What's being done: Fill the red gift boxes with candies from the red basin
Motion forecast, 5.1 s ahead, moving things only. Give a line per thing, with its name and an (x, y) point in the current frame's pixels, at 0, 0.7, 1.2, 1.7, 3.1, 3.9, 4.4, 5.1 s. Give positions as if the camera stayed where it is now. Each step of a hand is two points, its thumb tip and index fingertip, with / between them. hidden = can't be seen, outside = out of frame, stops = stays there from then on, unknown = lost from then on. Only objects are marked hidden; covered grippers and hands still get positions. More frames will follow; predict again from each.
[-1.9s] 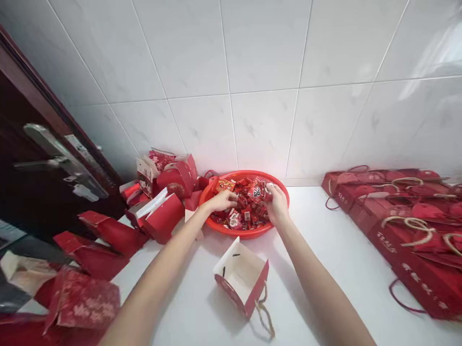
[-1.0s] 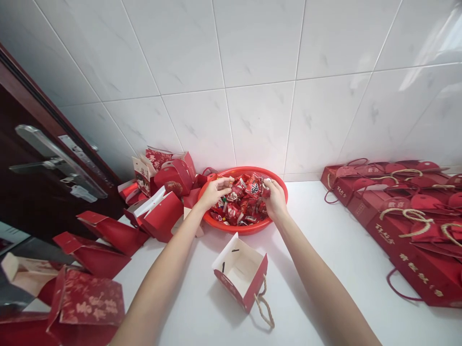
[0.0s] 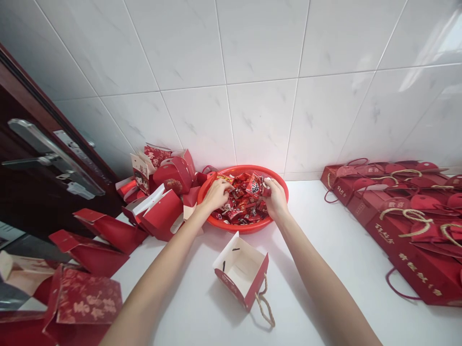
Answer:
small red gift box with rope handle: (242, 271) (242, 271) (242, 271) (245, 278) (241, 276) (246, 272) (251, 270) (252, 269)
bunch of red candy packets with black lettering: (256, 185) (255, 186) (250, 199) (226, 244) (236, 272) (243, 275) (243, 275) hidden
small red wrapped candy: hidden (238, 197) (238, 275) hidden hidden hidden hidden hidden
left hand: (229, 193)/(235, 191) (243, 199)/(238, 200) (242, 244)/(237, 249) (233, 264)/(232, 263) (224, 292)/(238, 251) (230, 290)/(244, 248) unknown
right hand: (264, 178)/(266, 182) (263, 178)/(266, 183) (260, 178)/(261, 183) (227, 237)/(233, 240) (241, 249)/(235, 257) (265, 268)/(252, 264) (268, 284)/(273, 282) (277, 285)/(265, 277)

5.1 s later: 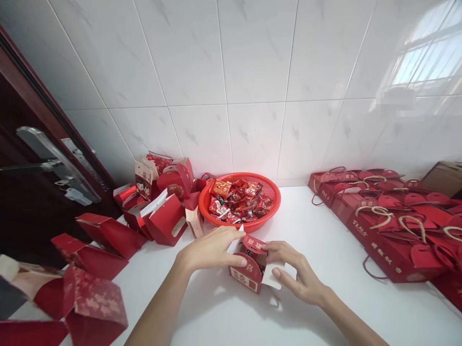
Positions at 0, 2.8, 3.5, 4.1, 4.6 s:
left hand: (246, 263)/(247, 242) (247, 247)/(246, 257) (241, 251)/(253, 250) (235, 272)/(247, 262) unknown
right hand: (274, 270)/(264, 265) (275, 277)/(272, 281) (267, 279)/(258, 276) (267, 256)/(262, 237) (256, 257)/(257, 235)

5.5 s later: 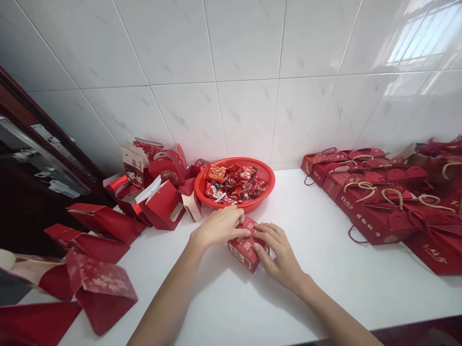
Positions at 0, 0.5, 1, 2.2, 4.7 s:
small red gift box with rope handle: (247, 244) (248, 244) (248, 246) (286, 241) hidden
red floral gift box with gold characters: (101, 289) (101, 289) (101, 289) (101, 289) (118, 274)
left hand: (249, 230)/(240, 228) (251, 234)/(251, 222) (252, 237)/(247, 229) (273, 206)/(280, 194) (108, 254)/(115, 236)
right hand: (257, 245)/(251, 237) (268, 244)/(271, 239) (280, 245)/(279, 233) (293, 221)/(296, 207) (292, 219)/(289, 220)

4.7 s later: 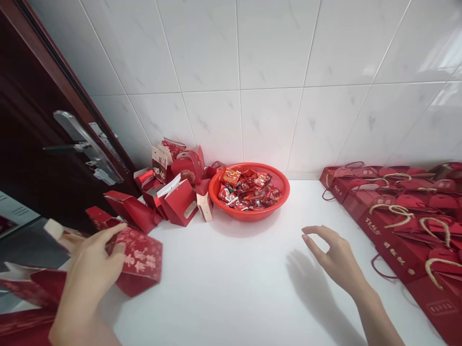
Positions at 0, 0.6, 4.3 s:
red floral gift box with gold characters: (136, 259) (246, 267) (248, 241)
left hand: (130, 239)/(137, 224) (243, 220)/(247, 215) (243, 179)/(239, 184)
right hand: (305, 235)/(302, 236) (257, 258)/(255, 230) unknown

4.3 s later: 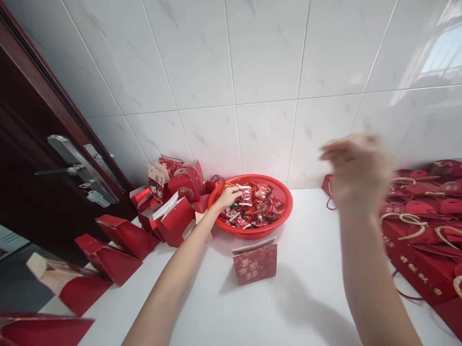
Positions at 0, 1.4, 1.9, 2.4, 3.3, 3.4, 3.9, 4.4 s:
red and white candy packet: (245, 195) (260, 196) (261, 193) stops
left hand: (243, 193)/(240, 198) (238, 217)/(245, 212) (245, 212)/(246, 211) (243, 204)/(244, 207) (243, 217)/(249, 215) (242, 219)/(248, 216) (247, 208)/(248, 207) (252, 191)/(249, 188)

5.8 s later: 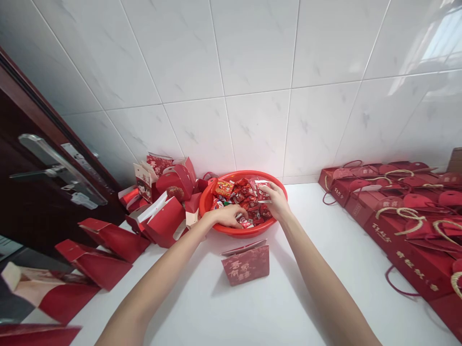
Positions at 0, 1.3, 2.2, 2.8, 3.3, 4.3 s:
left hand: (241, 229)/(247, 221) (220, 206)/(229, 201) (233, 195)/(230, 202) (250, 224)/(258, 221) (247, 214)/(256, 210) (242, 195)/(243, 189)

